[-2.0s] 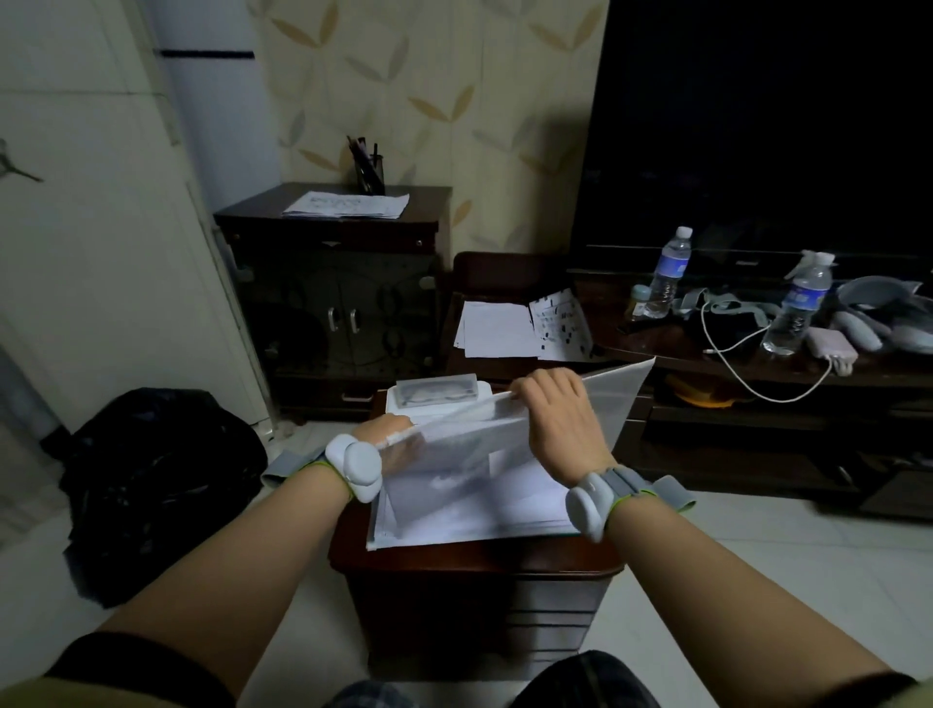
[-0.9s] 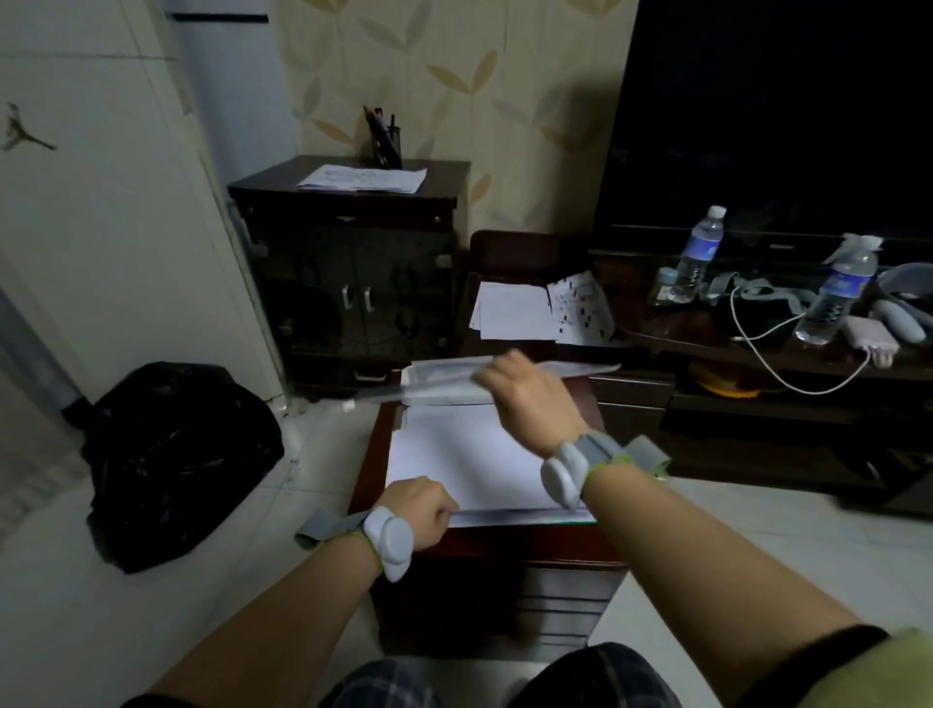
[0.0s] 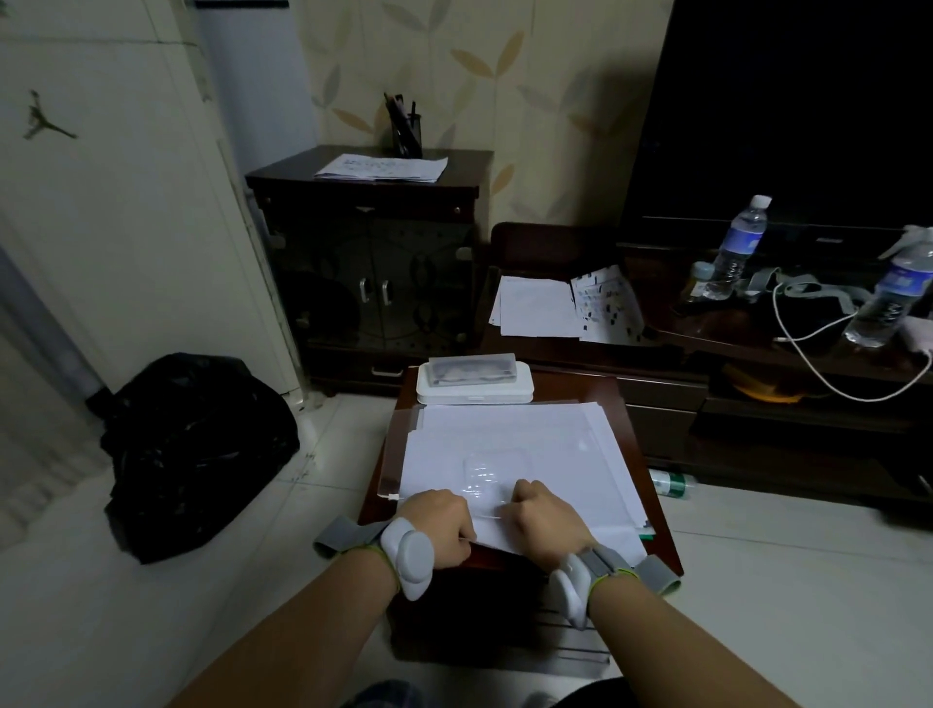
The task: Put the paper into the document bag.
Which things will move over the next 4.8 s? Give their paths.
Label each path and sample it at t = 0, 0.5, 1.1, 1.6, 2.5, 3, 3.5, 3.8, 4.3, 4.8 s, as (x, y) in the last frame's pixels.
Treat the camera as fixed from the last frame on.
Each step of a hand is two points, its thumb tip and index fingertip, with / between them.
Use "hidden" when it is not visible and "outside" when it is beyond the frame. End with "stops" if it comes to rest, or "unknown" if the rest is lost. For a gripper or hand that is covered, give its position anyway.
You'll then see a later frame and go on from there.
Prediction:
white paper sheet: (518, 474) (518, 474) (518, 474) (518, 474) (518, 474) (522, 479) (525, 482) (526, 481) (537, 508) (537, 497)
left hand: (460, 537)/(465, 540) (460, 537)/(461, 546) (470, 550)/(468, 554) (480, 552)/(464, 555) (456, 524)/(442, 518) (445, 524)/(422, 533) (441, 516)/(436, 526) (453, 499)/(446, 501) (483, 503)/(471, 505) (502, 530)/(489, 530)
right hand: (517, 518)/(498, 509) (508, 502)/(520, 519) (604, 528)/(647, 535) (518, 581)/(517, 553) (524, 569)/(530, 576) (558, 536)/(568, 525) (560, 517)/(571, 531) (562, 511)/(558, 544) (521, 523)/(524, 537) (524, 528)/(529, 540)

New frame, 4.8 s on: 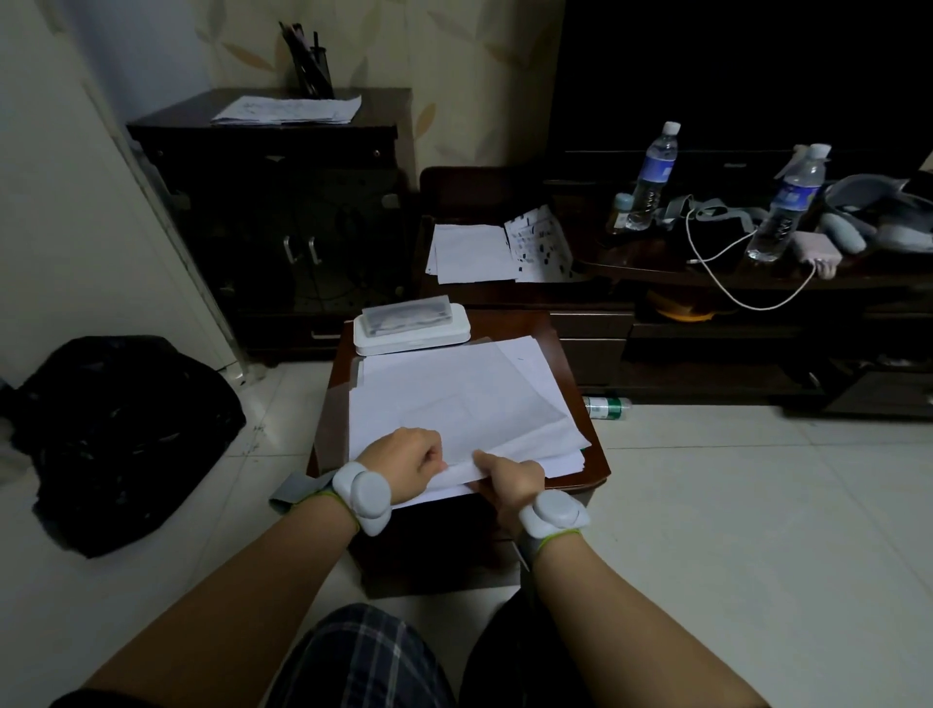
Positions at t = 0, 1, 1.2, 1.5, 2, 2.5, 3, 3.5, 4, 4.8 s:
clear plastic document bag: (437, 409) (434, 409) (433, 410) (432, 410) (434, 407) (427, 409) (423, 411) (382, 392) (336, 407) (323, 419)
white paper sheet: (464, 413) (462, 412) (462, 413) (461, 412) (462, 413) (460, 415) (470, 425) (460, 431) (467, 421) (505, 461)
left hand: (445, 457)/(434, 460) (459, 454)/(446, 467) (463, 453)/(446, 466) (462, 450)/(448, 462) (437, 455)/(432, 447) (400, 448)/(430, 411) (387, 418)/(411, 402) (360, 408)/(377, 381) (338, 412)/(348, 407) (330, 432)/(336, 429)
right hand: (467, 454)/(474, 464) (468, 460)/(481, 472) (470, 457)/(482, 475) (460, 452)/(476, 471) (457, 453)/(470, 467) (465, 452)/(482, 465) (528, 426)/(527, 436) (508, 424)/(508, 435) (525, 417)/(516, 432) (559, 436)/(563, 453)

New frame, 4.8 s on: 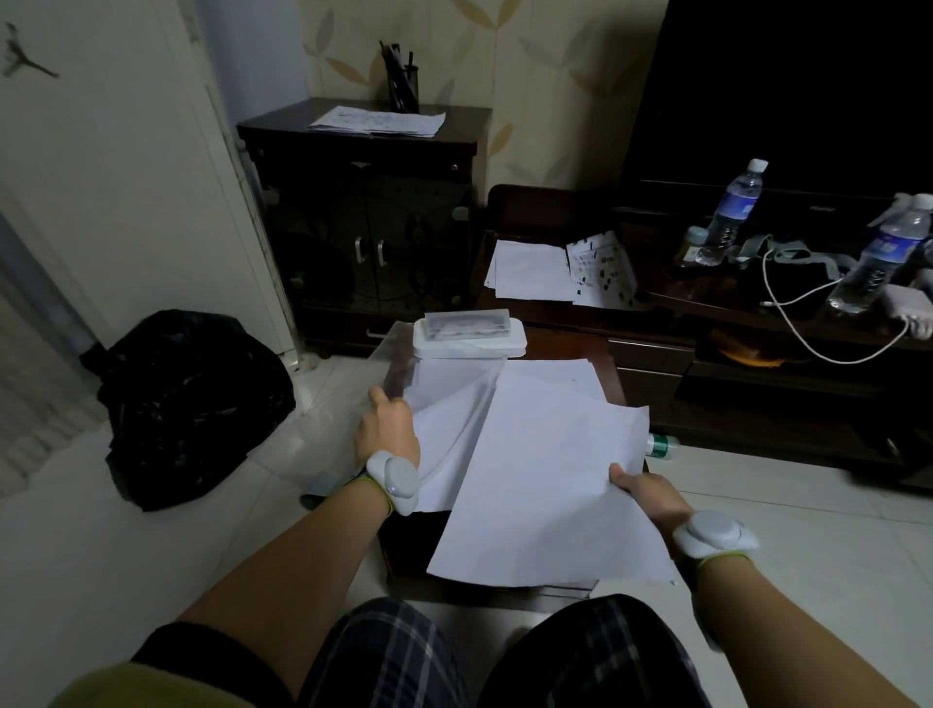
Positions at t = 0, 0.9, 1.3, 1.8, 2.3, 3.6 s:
clear plastic document bag: (382, 413) (387, 432) (391, 431) (394, 430) (393, 441) (377, 446)
white paper sheet: (551, 482) (508, 459) (486, 459) (479, 461) (437, 455) (384, 449)
left hand: (387, 427)/(392, 425) (415, 435)/(412, 439) (419, 444)/(418, 451) (419, 461)/(421, 467) (425, 477)/(426, 463) (441, 434)/(436, 453)
right hand: (611, 464)/(612, 483) (579, 442)/(577, 460) (537, 425)/(533, 445) (513, 466)/(514, 474) (484, 445)/(491, 466) (452, 449)/(478, 435)

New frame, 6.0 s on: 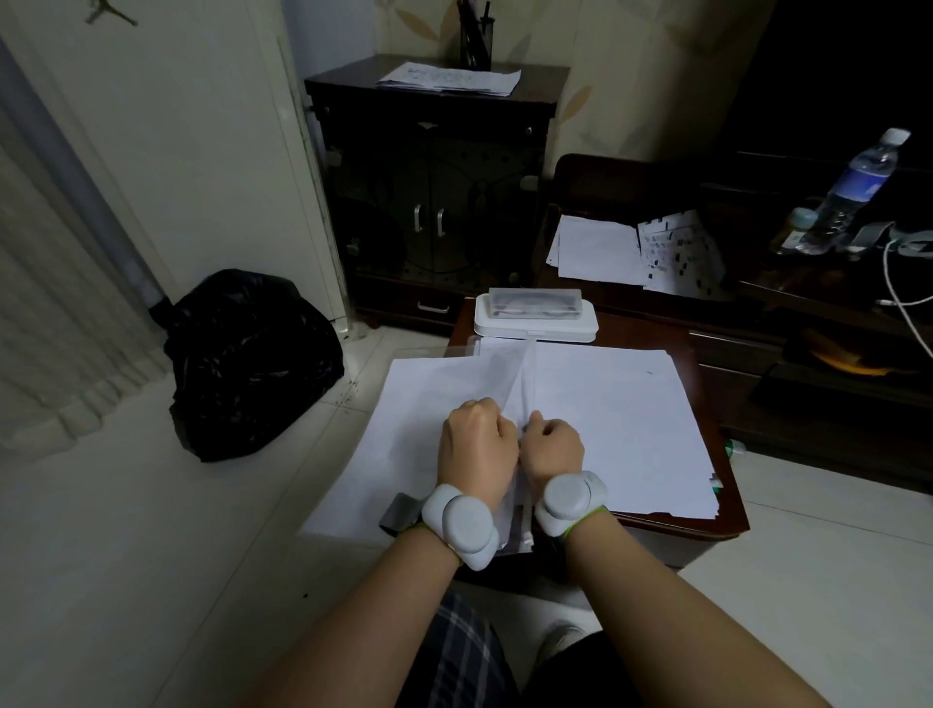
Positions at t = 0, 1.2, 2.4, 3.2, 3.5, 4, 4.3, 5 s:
clear plastic document bag: (423, 445) (447, 449) (452, 450) (446, 456) stops
white paper sheet: (423, 450) (444, 452) (447, 454) (440, 458) stops
white paper sheet: (605, 426) (605, 426) (617, 426) (704, 386) (699, 422) (627, 447) (614, 465) (607, 463)
left hand: (491, 416)/(490, 439) (516, 443)/(524, 456) (520, 438)/(519, 454) (520, 444)/(521, 455) (513, 437)/(517, 449) (518, 439)/(522, 446) (517, 441)/(520, 452) (521, 438)/(515, 459)
right hand: (533, 413)/(530, 435) (671, 454)/(699, 445) (582, 459)/(592, 457) (803, 383)/(781, 394) (791, 415)/(771, 430) (708, 424)/(696, 440) (691, 434)/(694, 462) (682, 433)/(697, 461)

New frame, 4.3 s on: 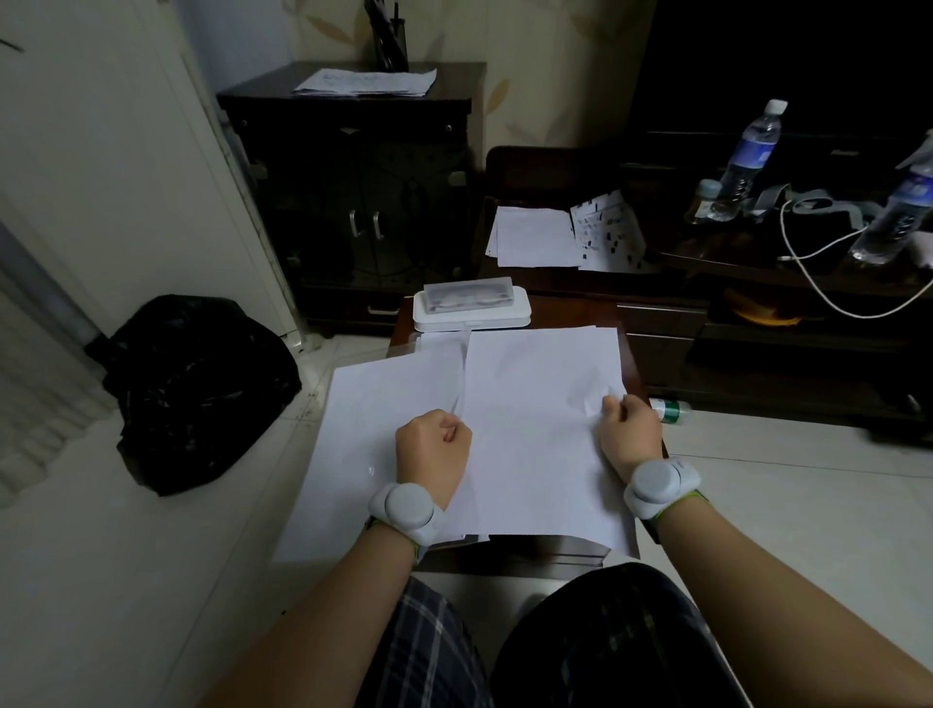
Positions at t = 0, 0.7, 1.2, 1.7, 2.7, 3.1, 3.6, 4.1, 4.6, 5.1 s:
clear plastic document bag: (382, 450) (383, 449) (390, 446) (390, 443) (400, 446) (403, 443) (412, 445) stops
white paper sheet: (376, 454) (378, 454) (368, 451) (350, 451) hidden hidden hidden hidden hidden hidden
white paper sheet: (536, 435) (532, 435) (494, 433) (474, 437) (429, 443) (415, 446) stops
left hand: (455, 426)/(459, 437) (456, 423)/(454, 443) (463, 419)/(464, 432) (463, 422)/(463, 436) (473, 423)/(471, 437) (472, 424)/(479, 431) (478, 419)/(477, 433) (481, 419)/(482, 432) (480, 422)/(481, 431) (483, 421)/(488, 427)
right hand: (614, 398)/(615, 423) (606, 399)/(617, 422) (558, 396)/(568, 417) (553, 395)/(559, 417) (484, 403)/(505, 418) (473, 416)/(490, 418) (557, 410)/(578, 404) (561, 425)/(633, 421) (562, 424)/(640, 418) (574, 430)/(623, 412)

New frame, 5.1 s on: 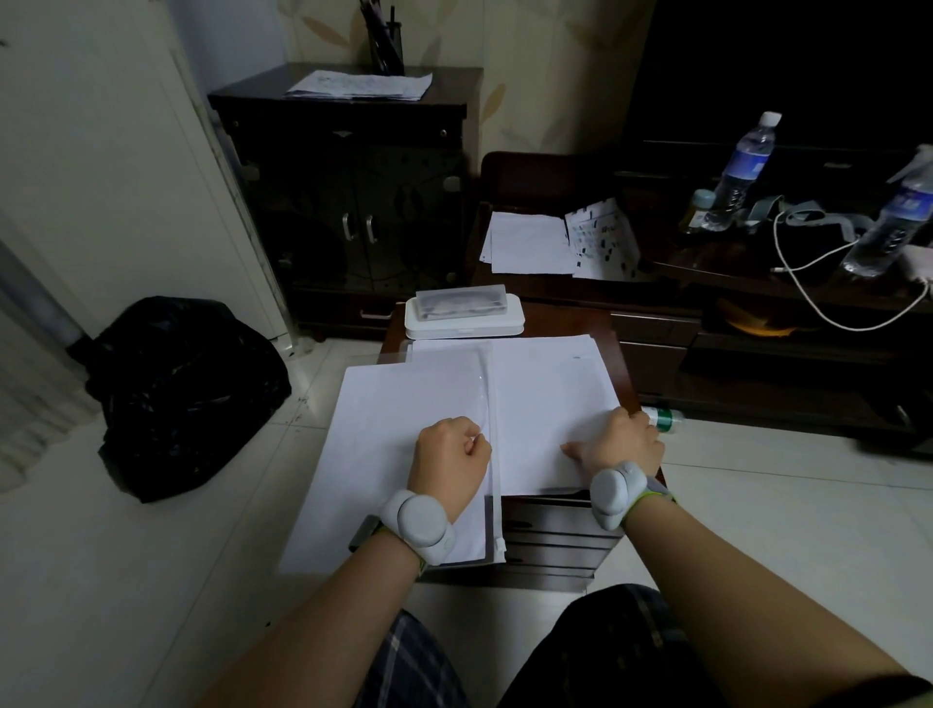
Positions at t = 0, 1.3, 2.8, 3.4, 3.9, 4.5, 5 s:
clear plastic document bag: (399, 458) (386, 466) (367, 474) (373, 470) (376, 466) (383, 460) (383, 458)
white paper sheet: (402, 461) (387, 469) (370, 477) (370, 473) (369, 469) (362, 463) (348, 462)
white paper sheet: (542, 409) (569, 374) (530, 452) (515, 453) (503, 450) (478, 449) (461, 451)
left hand: (474, 433)/(478, 440) (459, 435)/(463, 441) (450, 444)/(449, 464) (456, 447)/(453, 469) (452, 440)/(451, 462) stops
right hand: (567, 443)/(616, 424) (629, 378)/(633, 385) (589, 429)/(592, 449) (577, 424)/(586, 452) (567, 427)/(586, 448) (544, 427)/(560, 449) (536, 426)/(540, 449)

